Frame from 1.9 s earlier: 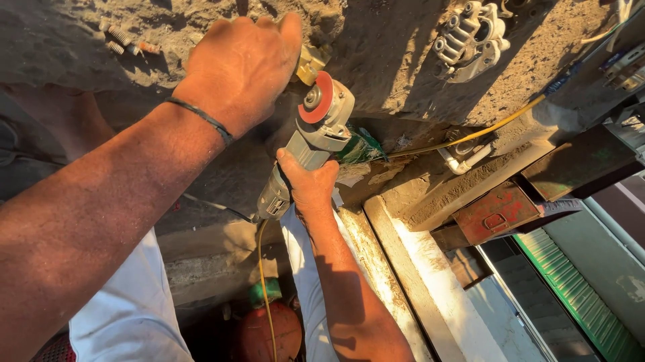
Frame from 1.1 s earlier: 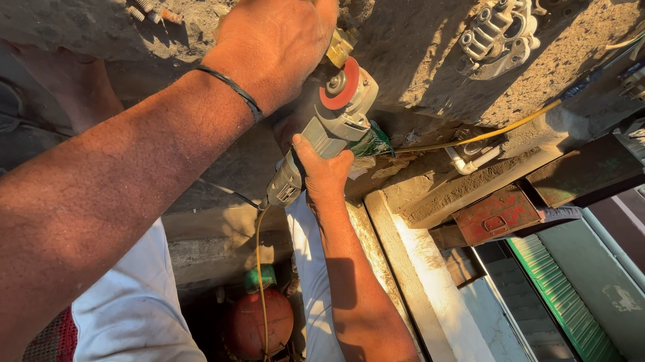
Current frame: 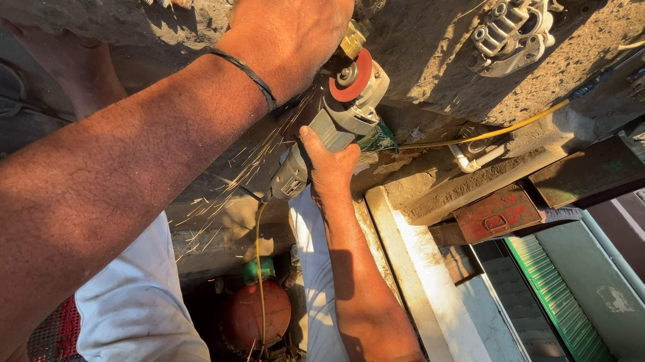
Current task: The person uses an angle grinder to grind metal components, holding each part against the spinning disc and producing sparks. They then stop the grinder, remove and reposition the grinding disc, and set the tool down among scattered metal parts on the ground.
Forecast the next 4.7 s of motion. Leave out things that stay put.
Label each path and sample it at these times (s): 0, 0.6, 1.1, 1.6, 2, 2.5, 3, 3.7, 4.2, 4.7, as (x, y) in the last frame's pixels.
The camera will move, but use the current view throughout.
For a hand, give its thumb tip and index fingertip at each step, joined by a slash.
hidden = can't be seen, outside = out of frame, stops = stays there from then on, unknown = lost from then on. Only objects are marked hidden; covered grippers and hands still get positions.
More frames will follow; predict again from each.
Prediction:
angle grinder with red disc: (331, 127) (343, 128) (345, 129) (346, 126) (346, 125) stops
right hand: (305, 130)/(321, 127) (315, 136)/(319, 133) (319, 134)/(323, 130) (320, 132)/(325, 126) stops

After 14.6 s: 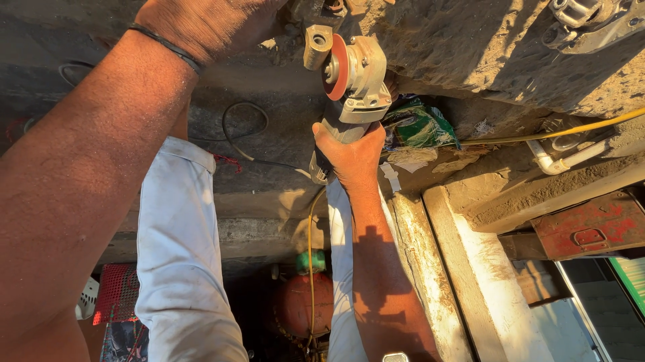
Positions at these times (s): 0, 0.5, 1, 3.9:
brass-colored metal component: (319, 36) (320, 24) (321, 22) (329, 36)
left hand: (275, 5)/(273, 8) outside outside (292, 2)/outside

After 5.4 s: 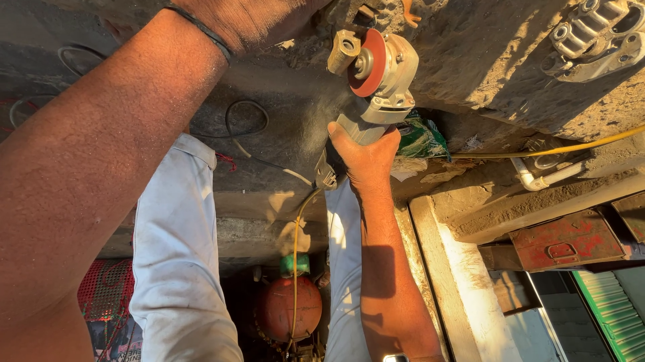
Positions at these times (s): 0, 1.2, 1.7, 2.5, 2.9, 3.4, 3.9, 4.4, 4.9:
left hand: outside/(300, 16) outside/(278, 17) outside/(274, 16) (291, 2)/(266, 18) (292, 5)/(265, 21) (301, 1)/(273, 16) outside/(284, 12) outside/(276, 15) (301, 1)/(270, 17)

